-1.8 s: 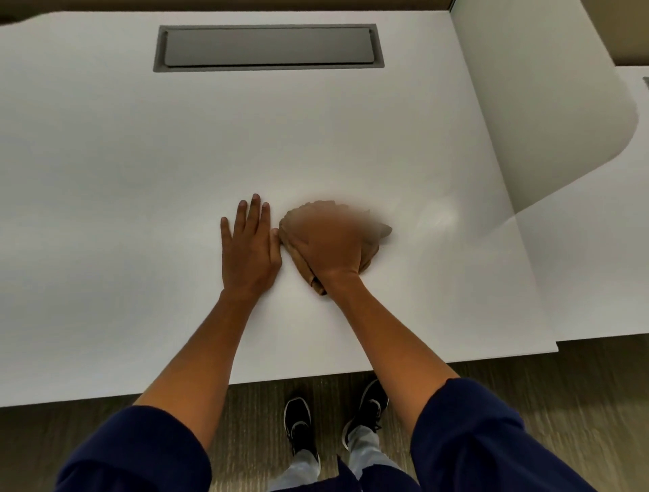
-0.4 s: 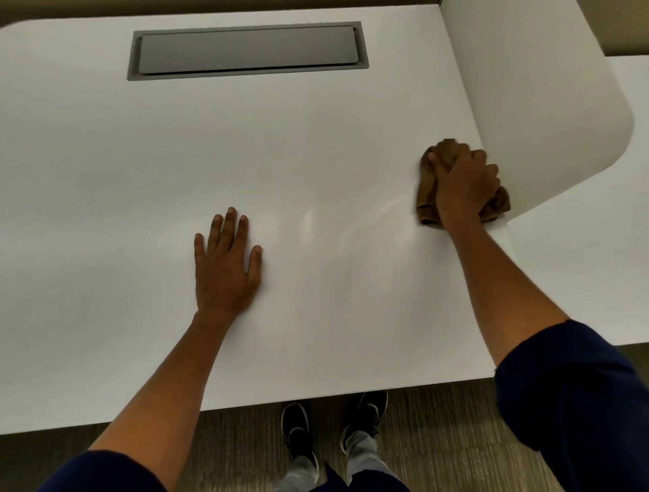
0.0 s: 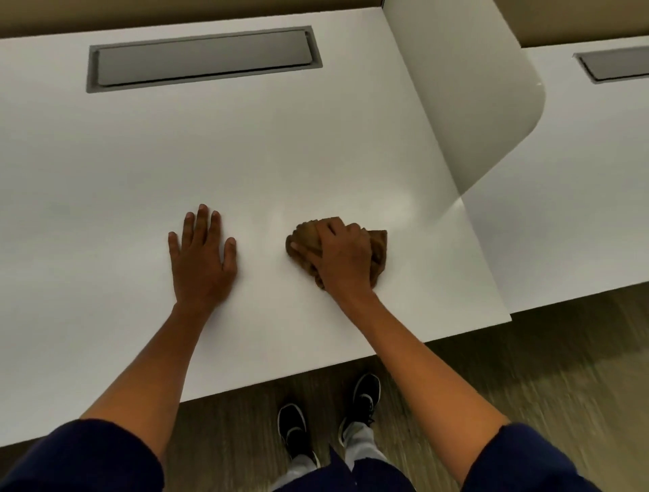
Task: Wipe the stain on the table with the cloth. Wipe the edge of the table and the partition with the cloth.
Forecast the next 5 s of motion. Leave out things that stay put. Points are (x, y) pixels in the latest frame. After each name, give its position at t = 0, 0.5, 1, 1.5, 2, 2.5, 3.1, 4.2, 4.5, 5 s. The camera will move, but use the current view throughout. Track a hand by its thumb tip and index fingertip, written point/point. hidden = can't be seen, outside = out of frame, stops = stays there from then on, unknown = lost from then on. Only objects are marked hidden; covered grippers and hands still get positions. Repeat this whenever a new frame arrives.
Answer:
brown cloth: (337, 253) (329, 327) (436, 242) (408, 161) (347, 200) (340, 267) (459, 283) (324, 325) (318, 405) (373, 426)
left hand: (228, 241)/(212, 215) (228, 241)/(212, 217) (229, 241)/(212, 217) (230, 241)/(213, 216) (230, 242)/(213, 217) (229, 241)/(212, 216) (230, 242)/(213, 216) (228, 243)/(211, 218) (230, 244)/(215, 218) (329, 273)/(318, 238)
right hand: (298, 242)/(319, 233) (296, 331)/(311, 308) (418, 219)/(434, 210) (387, 131)/(406, 139) (312, 181)/(332, 185) (301, 265)/(316, 256) (439, 263)/(451, 251) (283, 317)/(308, 299) (301, 372)/(313, 365) (412, 423)/(391, 402)

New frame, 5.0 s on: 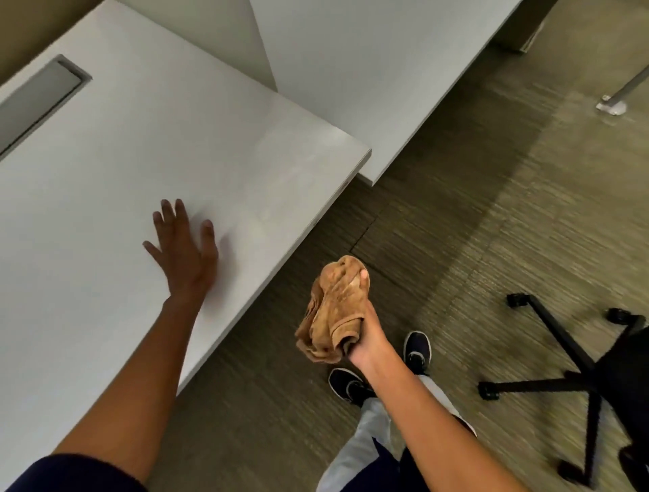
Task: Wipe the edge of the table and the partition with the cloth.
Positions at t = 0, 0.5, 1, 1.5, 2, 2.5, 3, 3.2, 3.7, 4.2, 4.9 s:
brown cloth: (333, 307) (321, 281) (301, 256) (322, 227) (364, 174) (325, 224) (298, 266) (312, 242) (360, 176) (342, 198) (283, 282)
left hand: (204, 224)/(176, 205) (247, 201)/(212, 189) (257, 203)/(216, 190) stops
right hand: (356, 281)/(335, 281) (355, 255)/(321, 248) (309, 232)/(327, 234) (333, 201)/(339, 209) (377, 159)/(389, 155) (333, 202)/(335, 203) (306, 236)/(304, 242) (320, 214)/(324, 218) (371, 150)/(374, 157) (350, 177)/(361, 178) (287, 256)/(295, 255)

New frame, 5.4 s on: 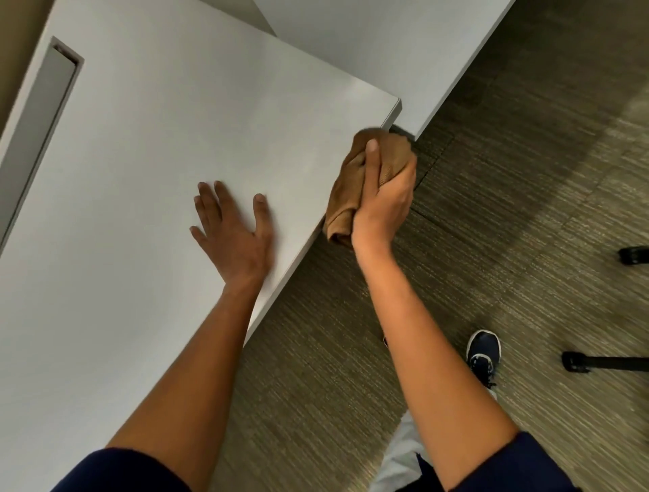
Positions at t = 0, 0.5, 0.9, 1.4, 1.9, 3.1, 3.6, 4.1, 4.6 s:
brown cloth: (362, 179) (390, 151) (316, 255) (300, 288) (383, 156) (314, 270) (310, 340) (419, 237) (477, 148)
left hand: (256, 198)/(215, 183) (256, 198)/(214, 183) (256, 198)/(213, 183) (255, 198)/(214, 184) (256, 198)/(215, 182) (255, 199)/(214, 185) (255, 200)/(214, 187) (258, 200)/(213, 185) (290, 135)/(241, 126)
right hand: (369, 143)/(386, 143) (401, 119)/(412, 116) (323, 224)/(338, 212) (303, 255)/(310, 248) (399, 113)/(403, 116) (323, 236)/(325, 230) (283, 308)/(296, 296) (425, 182)/(415, 190) (498, 75)/(457, 115)

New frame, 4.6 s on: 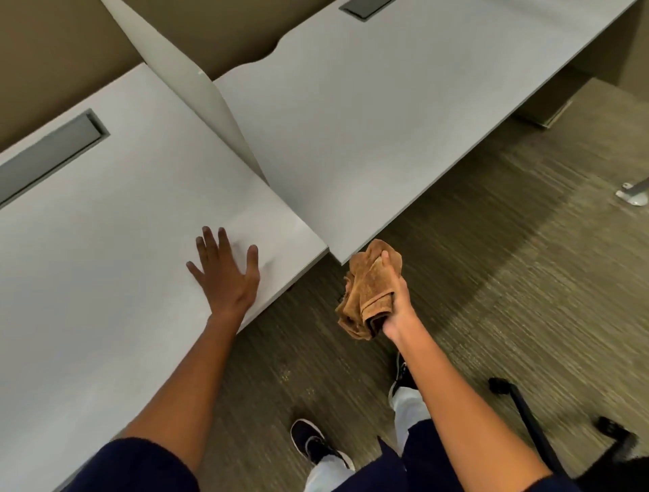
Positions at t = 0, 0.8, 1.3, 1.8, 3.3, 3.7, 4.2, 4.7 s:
brown cloth: (367, 289) (354, 254) (334, 244) (295, 213) (284, 191) (282, 190) (321, 215) (284, 184)
left hand: (252, 248)/(219, 230) (283, 222)/(256, 211) stops
right hand: (379, 255)/(362, 264) (353, 219)/(336, 236) (318, 221)/(313, 225) (279, 190)/(280, 193) (271, 166)/(271, 176) (262, 172)/(264, 176) (292, 204)/(289, 208) (265, 161)/(266, 166)

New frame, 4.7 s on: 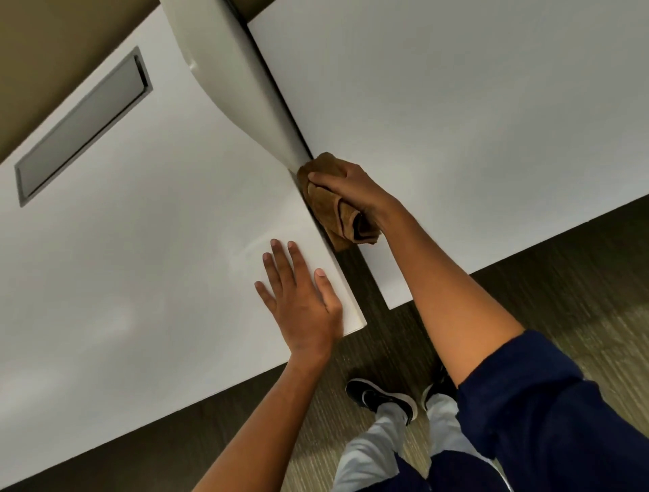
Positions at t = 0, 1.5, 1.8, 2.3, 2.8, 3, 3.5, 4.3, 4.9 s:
brown cloth: (334, 202) (356, 267) (374, 301) (328, 213) (389, 313) (397, 331) (340, 232) (364, 277) (390, 322)
right hand: (309, 172)/(317, 166) (330, 239)/(333, 229) (346, 271)/(346, 264) (306, 186)/(317, 185) (354, 290)/(353, 281) (365, 307)/(363, 300) (317, 208)/(320, 205) (334, 256)/(338, 244) (357, 298)/(356, 285)

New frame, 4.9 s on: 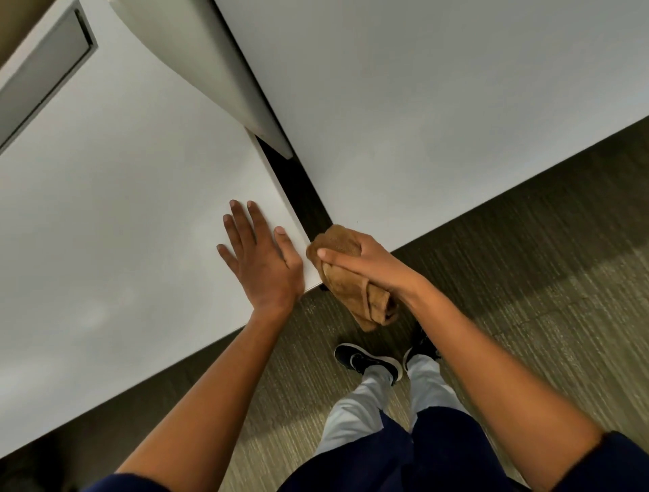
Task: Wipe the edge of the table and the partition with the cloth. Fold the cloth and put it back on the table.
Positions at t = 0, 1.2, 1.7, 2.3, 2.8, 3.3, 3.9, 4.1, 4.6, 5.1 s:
brown cloth: (351, 276) (342, 263) (357, 305) (322, 314) (282, 323) (239, 348) (169, 380) (131, 373) (100, 312) (119, 268)
left hand: (276, 231)/(246, 204) (276, 231)/(246, 204) (275, 230)/(246, 204) (266, 230)/(245, 204) (213, 287)/(209, 249) (189, 326)/(184, 282) (118, 316)/(145, 304) (70, 313)/(98, 326) (50, 288)/(79, 283) (97, 260)/(97, 267)
right hand: (317, 253)/(318, 243) (309, 238)/(312, 226) (328, 276)/(330, 261) (329, 285)/(338, 273) (292, 304)/(308, 291) (244, 329)/(274, 315) (139, 354)/(183, 329) (83, 347)/(133, 317) (51, 284)/(96, 252) (84, 229)/(130, 208)

